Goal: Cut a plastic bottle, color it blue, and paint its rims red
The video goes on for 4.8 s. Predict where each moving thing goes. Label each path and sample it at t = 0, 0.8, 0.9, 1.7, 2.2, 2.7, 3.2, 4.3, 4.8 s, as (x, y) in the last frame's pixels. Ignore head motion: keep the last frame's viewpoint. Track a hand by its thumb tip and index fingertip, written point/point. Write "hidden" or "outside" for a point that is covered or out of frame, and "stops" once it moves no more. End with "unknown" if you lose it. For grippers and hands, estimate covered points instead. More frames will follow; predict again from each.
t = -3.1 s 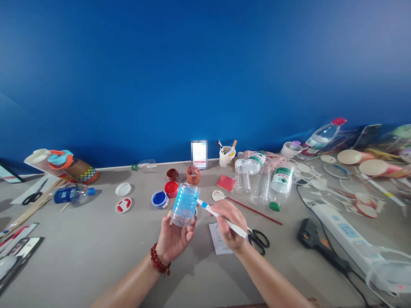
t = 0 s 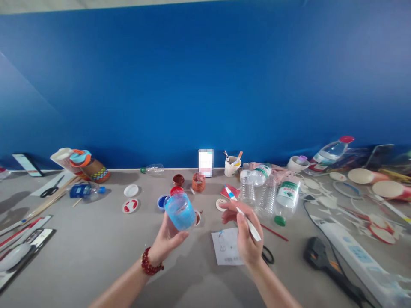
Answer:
blue-colored cut plastic bottle: (180, 211) (162, 236) (159, 238) (196, 232) stops
white marker with blue band: (243, 215) (197, 210) (196, 209) (221, 190) (223, 189) (204, 199) (223, 189) (231, 198) (228, 216)
brown paint pot: (197, 218) (193, 219) (192, 219) (210, 197) (211, 199) (189, 209) (174, 176) stops
left hand: (187, 235)/(181, 206) (167, 245)/(152, 223) (165, 246)/(150, 225) (193, 246)/(188, 213) (193, 260)/(185, 210) (180, 201)/(192, 200) (177, 180)/(177, 172) (179, 177)/(180, 172) (176, 230)/(181, 208)
right hand: (240, 215)/(232, 206) (196, 227)/(191, 209) (194, 225)/(190, 209) (212, 203)/(212, 186) (213, 205)/(214, 188) (193, 219)/(193, 195) (207, 205)/(214, 184) (218, 212)/(222, 192) (228, 219)/(219, 210)

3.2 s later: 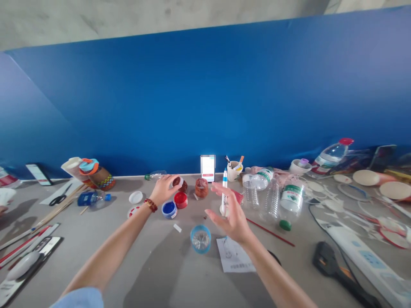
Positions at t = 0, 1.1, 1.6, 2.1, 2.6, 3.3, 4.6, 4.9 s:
blue-colored cut plastic bottle: (200, 239) (200, 239) (200, 239) (190, 224) (191, 220) stops
white marker with blue band: (224, 192) (233, 202) (231, 221) (228, 222) (227, 214) (222, 214) (231, 223) (217, 251)
white marker cap: (177, 228) (177, 228) (177, 228) (177, 228) (177, 228) (177, 228) (178, 230) (183, 236)
left hand: (179, 186)/(180, 178) (181, 183)/(182, 178) (180, 236)/(184, 213) (193, 234)/(187, 214) (194, 231)/(182, 205) (189, 254)/(176, 237) (175, 232)/(179, 233) (180, 238)/(182, 237)
right hand: (210, 209)/(215, 188) (221, 216)/(224, 196) (231, 223)/(221, 215) (229, 224)/(230, 218) (222, 216)/(222, 214) (220, 216)/(220, 214) (231, 227)/(228, 230) (219, 256)/(211, 251)

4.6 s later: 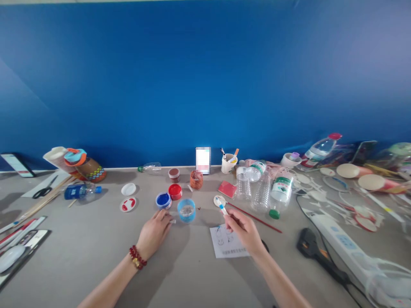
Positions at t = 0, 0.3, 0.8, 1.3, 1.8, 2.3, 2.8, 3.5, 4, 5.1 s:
white marker with blue band: (225, 214) (211, 241) (211, 241) (213, 246) (213, 249) (209, 254) (217, 218) (213, 181) stops
white marker cap: (173, 222) (178, 227) (189, 232) (196, 242) (197, 246) (200, 225) (203, 208) (212, 172) stops
left hand: (170, 223)/(174, 223) (175, 229)/(177, 228) (182, 233)/(190, 231) (191, 245)/(196, 247) (192, 246)/(197, 249) (196, 247)/(209, 231) (176, 226)/(188, 207) (166, 230)/(172, 227) (174, 241)/(183, 240) (173, 239)/(182, 236)
right hand: (225, 218)/(222, 220) (213, 246)/(206, 240) (212, 243)/(204, 237) (209, 247)/(206, 247) (206, 248)/(208, 257) (201, 253)/(202, 259) (221, 221)/(215, 219) (225, 189)/(226, 186) (225, 194)/(226, 186) (223, 191)/(222, 180)

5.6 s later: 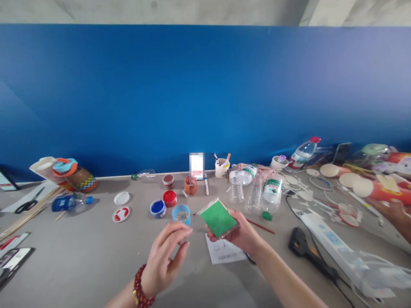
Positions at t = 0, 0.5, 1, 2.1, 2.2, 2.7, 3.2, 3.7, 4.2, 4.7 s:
red and green paper packet: (218, 218) (206, 242) (202, 244) (199, 256) (200, 259) (198, 260) (218, 209) (218, 196) (217, 188) (216, 190)
left hand: (181, 244)/(190, 234) (188, 239)/(191, 229) (184, 246)/(186, 233) (188, 257)/(189, 264) (188, 256)/(190, 263) (187, 254)/(193, 256) (189, 258)/(193, 243) (185, 269)/(191, 273) stops
right hand: (225, 208)/(209, 216) (217, 225)/(198, 241) (214, 239)/(212, 252) (210, 253)/(217, 266) (209, 255)/(213, 262) (208, 250)/(207, 255) (228, 209)/(225, 209) (221, 188)/(218, 184) (224, 194)/(216, 187) (216, 195)/(212, 189)

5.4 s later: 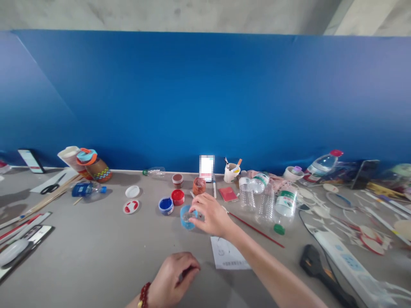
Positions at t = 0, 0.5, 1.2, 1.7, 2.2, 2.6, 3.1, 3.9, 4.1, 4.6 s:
blue-colored cut plastic bottle: (187, 216) (186, 216) (200, 216) (201, 226) (199, 227) (190, 222) (189, 218) (197, 220) (196, 219) (194, 214)
left hand: (195, 268)/(198, 275) (196, 269)/(199, 275) (186, 243)/(186, 240) (191, 238)/(192, 231) (191, 236)/(191, 233) (183, 233)/(183, 227) (180, 229)/(185, 224) (191, 237)/(195, 229) (190, 234)/(195, 229) (190, 228)/(192, 222)
right hand: (190, 219)/(191, 215) (187, 218)/(187, 222) (211, 206)/(213, 213) (214, 214)/(219, 221) (213, 216)/(216, 223) (224, 209)/(221, 208) (210, 225)/(204, 223) (198, 229)/(194, 246) (200, 226)/(195, 245) (201, 230)/(202, 232)

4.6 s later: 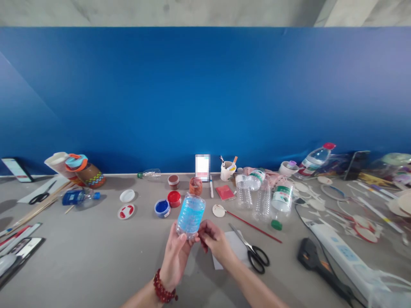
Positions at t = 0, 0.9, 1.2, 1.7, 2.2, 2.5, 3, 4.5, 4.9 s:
left hand: (186, 232)/(189, 225) (192, 231)/(191, 221) (191, 232)/(187, 218) (188, 230)/(187, 220) (187, 234)/(183, 219) (185, 234)/(185, 217) (186, 234)/(187, 217) (183, 231)/(182, 216) (185, 233)/(183, 217)
right hand: (198, 231)/(199, 234) (199, 232)/(198, 225) (198, 234)/(200, 224) (203, 224)/(209, 232) (199, 228)/(203, 230) (200, 227)/(207, 235) (203, 231)/(204, 233) (297, 178)/(300, 174) (258, 190)/(258, 186)

